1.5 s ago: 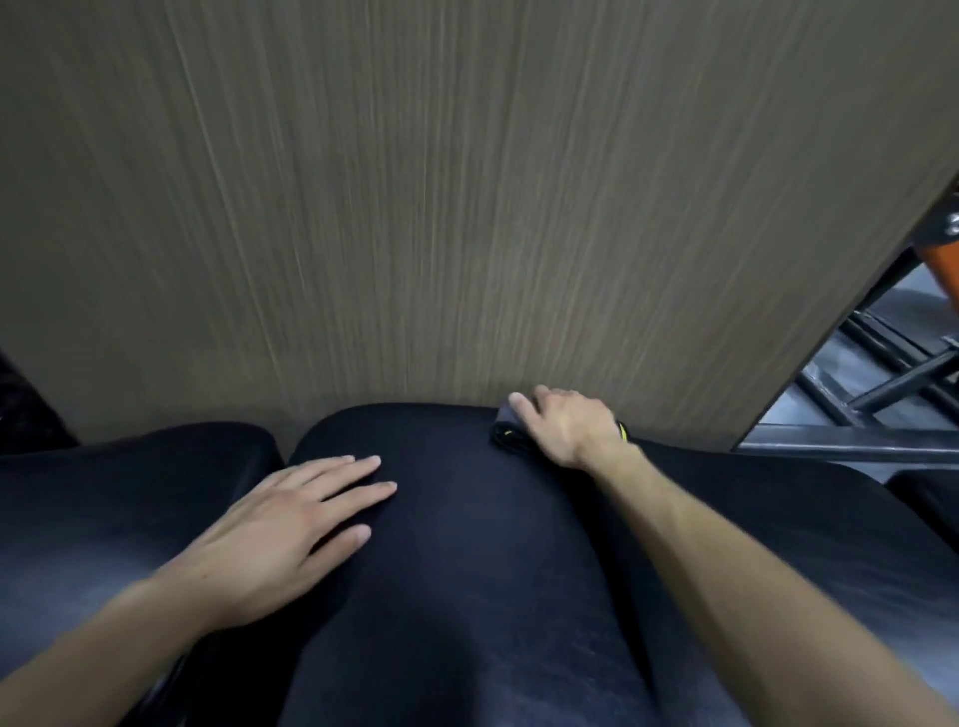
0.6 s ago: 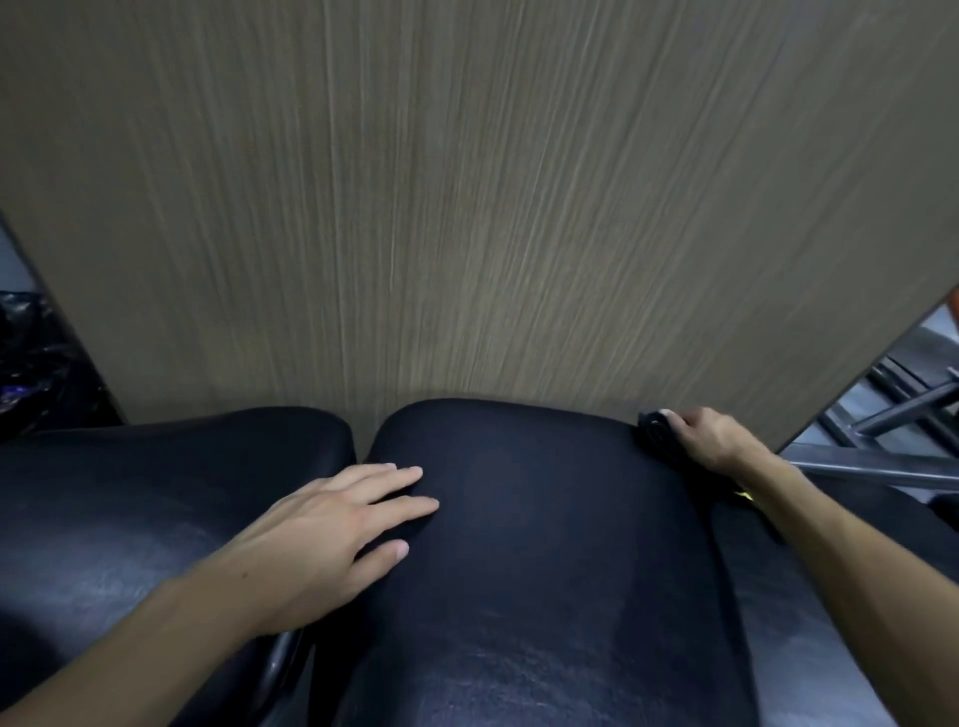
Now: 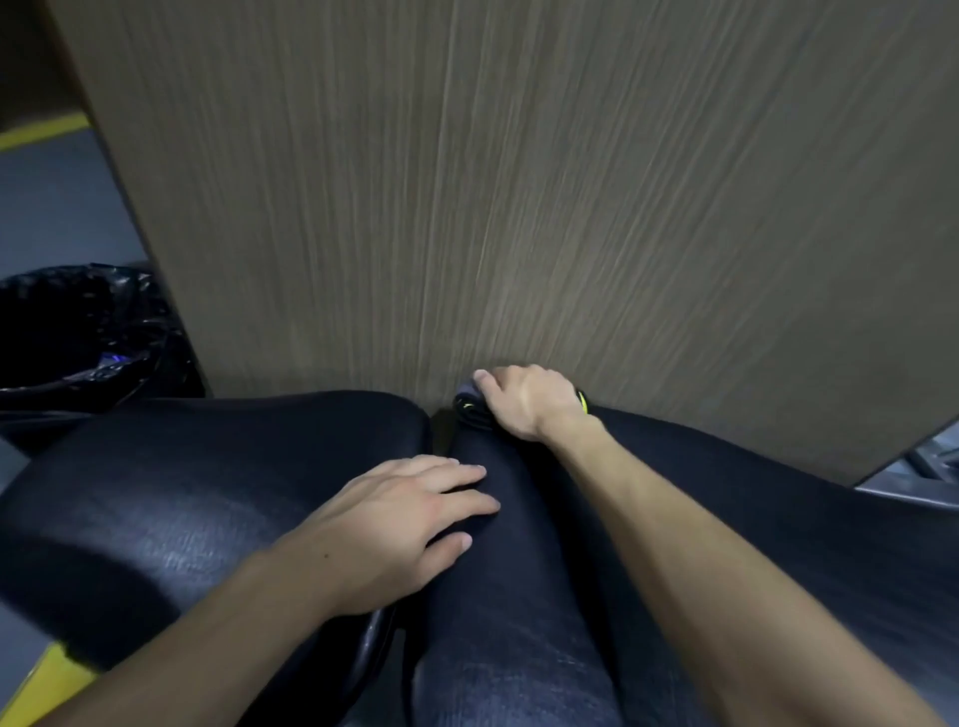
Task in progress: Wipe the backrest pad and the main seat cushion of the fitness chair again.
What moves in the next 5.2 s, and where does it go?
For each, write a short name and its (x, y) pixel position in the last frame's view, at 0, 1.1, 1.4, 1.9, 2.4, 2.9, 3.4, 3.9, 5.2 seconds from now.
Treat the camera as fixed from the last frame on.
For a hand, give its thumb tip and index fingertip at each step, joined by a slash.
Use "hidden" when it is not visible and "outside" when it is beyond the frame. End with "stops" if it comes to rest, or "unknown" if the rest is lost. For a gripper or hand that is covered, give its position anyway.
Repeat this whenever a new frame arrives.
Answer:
dark gray cleaning cloth with yellow trim: (506, 408) (495, 420) (503, 414) (424, 384) (317, 390) (336, 390) (232, 418) (55, 464) (196, 660)
left hand: (469, 534)/(504, 492) (338, 485)/(359, 463) (327, 486)/(344, 464) (254, 495)/(279, 473) (155, 495)/(198, 475) (108, 479)/(159, 470) outside/(10, 481) outside (52, 465)/(141, 427)
right hand: (480, 371)/(496, 393) (418, 431)/(450, 446) (438, 429)/(457, 451) (427, 343)/(406, 356) (279, 365)/(325, 380) (315, 367)/(342, 386) (108, 403)/(190, 399) (22, 562)/outside outside

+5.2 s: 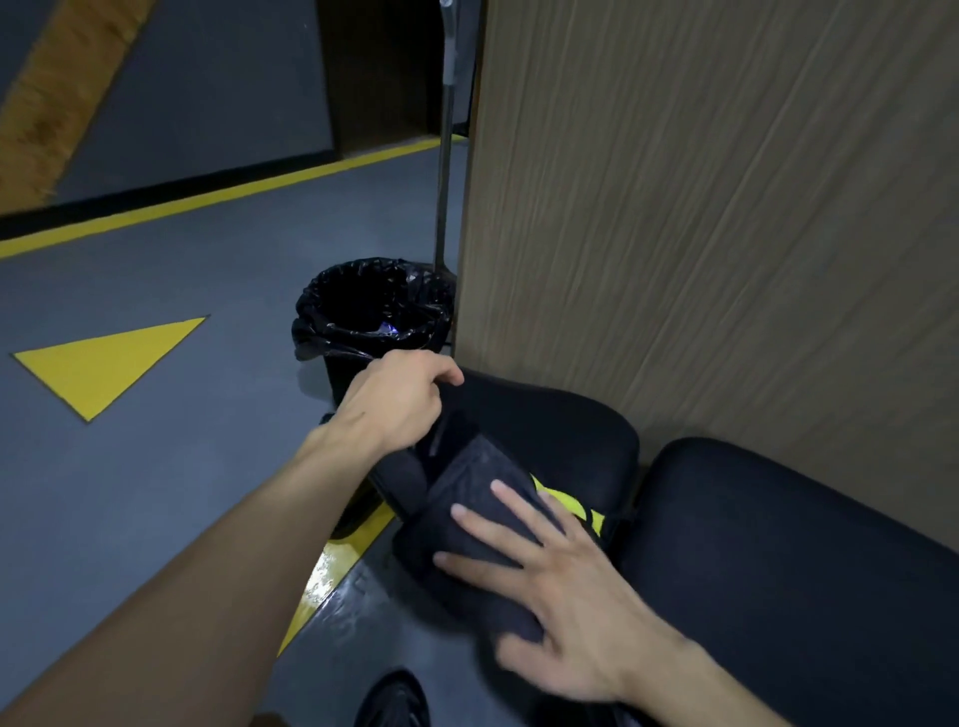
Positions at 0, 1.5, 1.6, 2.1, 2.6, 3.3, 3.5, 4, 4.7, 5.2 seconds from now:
dark gray cleaning cloth with yellow trim: (482, 532) outside outside outside outside (708, 538) (718, 487) (886, 557) outside outside
left hand: (419, 382)/(461, 375) (603, 425)/(644, 440) (608, 426)/(647, 439) (602, 426)/(641, 441) (602, 432)/(638, 445) (594, 424)/(629, 437) (617, 429)/(651, 445) (689, 499)/(715, 513) (756, 616)/(765, 607) (795, 679)/(779, 655)
right hand: (504, 640)/(437, 558) outside/(751, 676) outside/(763, 673) (785, 603)/(807, 600) outside/(671, 628) (677, 517)/(680, 452) (678, 466)/(695, 421) (828, 533)/(844, 483) outside outside

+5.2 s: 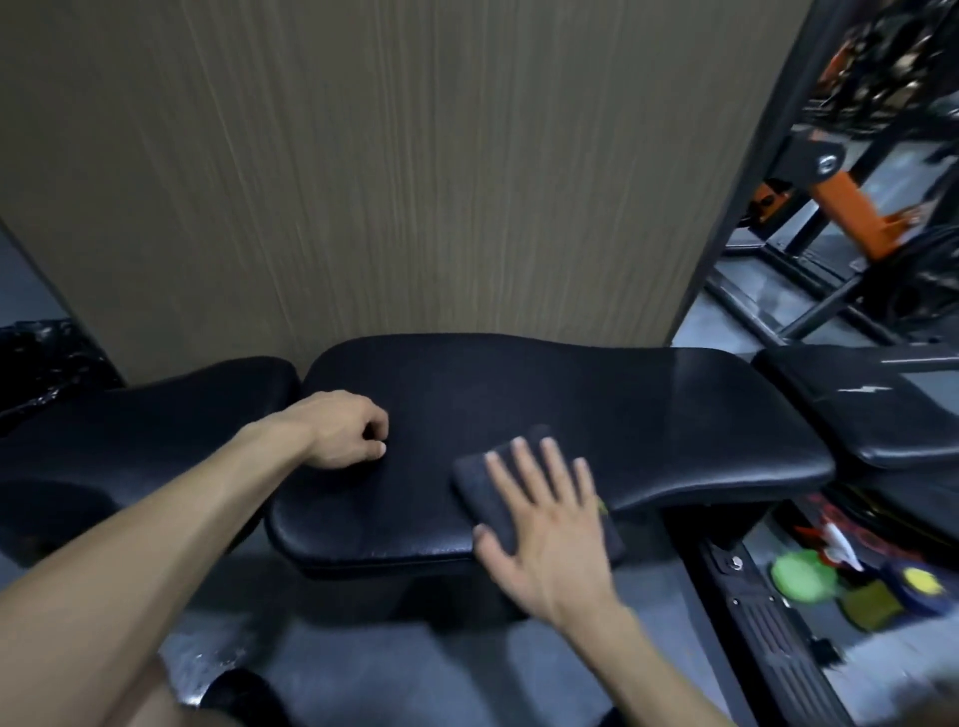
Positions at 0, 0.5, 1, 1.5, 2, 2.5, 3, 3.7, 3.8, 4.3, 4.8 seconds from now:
dark gray cleaning cloth with yellow trim: (527, 498) (641, 458) (574, 366) (673, 352) (720, 411) (792, 436) (733, 362) (889, 428) (880, 429) (811, 379) (823, 375)
left hand: (382, 448)/(382, 442) (376, 459)/(388, 437) (431, 377)/(445, 373) (478, 356)/(491, 360) (563, 387)/(580, 390) (624, 406)/(641, 411) (654, 398)/(670, 405) (736, 403)/(748, 404) stops
right hand: (483, 536)/(496, 465) (583, 456)/(600, 414) (537, 360)/(544, 329) (657, 337)/(667, 337) (707, 404)/(704, 375) (776, 426)/(777, 397) (735, 348)/(720, 355) (867, 427)/(845, 411) (838, 430)/(826, 393) (788, 380)/(767, 351) (803, 369)/(784, 343)

